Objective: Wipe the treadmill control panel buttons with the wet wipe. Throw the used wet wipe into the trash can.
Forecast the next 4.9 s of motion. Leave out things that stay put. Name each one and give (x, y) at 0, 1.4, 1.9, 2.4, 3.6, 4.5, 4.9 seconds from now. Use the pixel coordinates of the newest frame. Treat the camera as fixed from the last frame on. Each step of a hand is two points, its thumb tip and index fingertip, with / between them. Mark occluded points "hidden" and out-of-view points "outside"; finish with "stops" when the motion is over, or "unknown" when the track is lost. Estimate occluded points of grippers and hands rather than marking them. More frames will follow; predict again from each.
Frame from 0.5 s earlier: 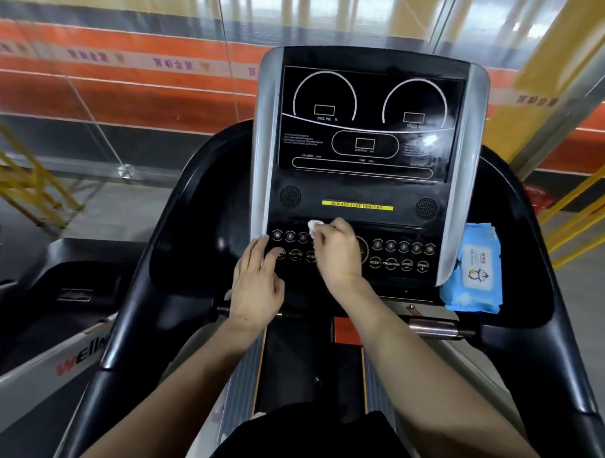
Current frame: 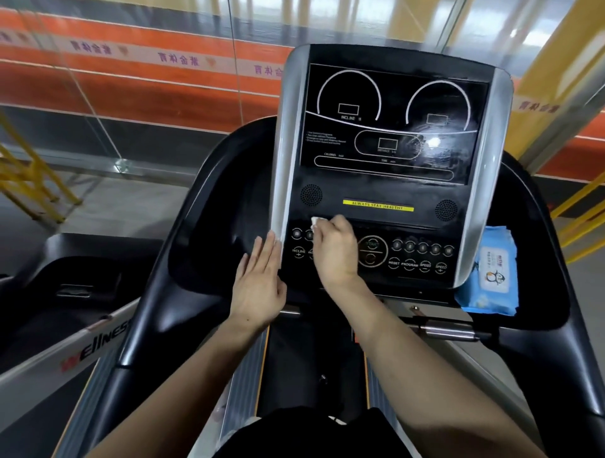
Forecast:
white wet wipe: (317, 223) (301, 265) (410, 272) (452, 294) outside hidden hidden
left hand: (274, 281)/(274, 240) (267, 290)/(276, 255) (316, 297)/(324, 263) (380, 323)/(386, 290) outside unknown
right hand: (322, 228)/(321, 232) (304, 273)/(303, 271) (413, 274)/(413, 280) (458, 299)/(454, 294) outside unknown

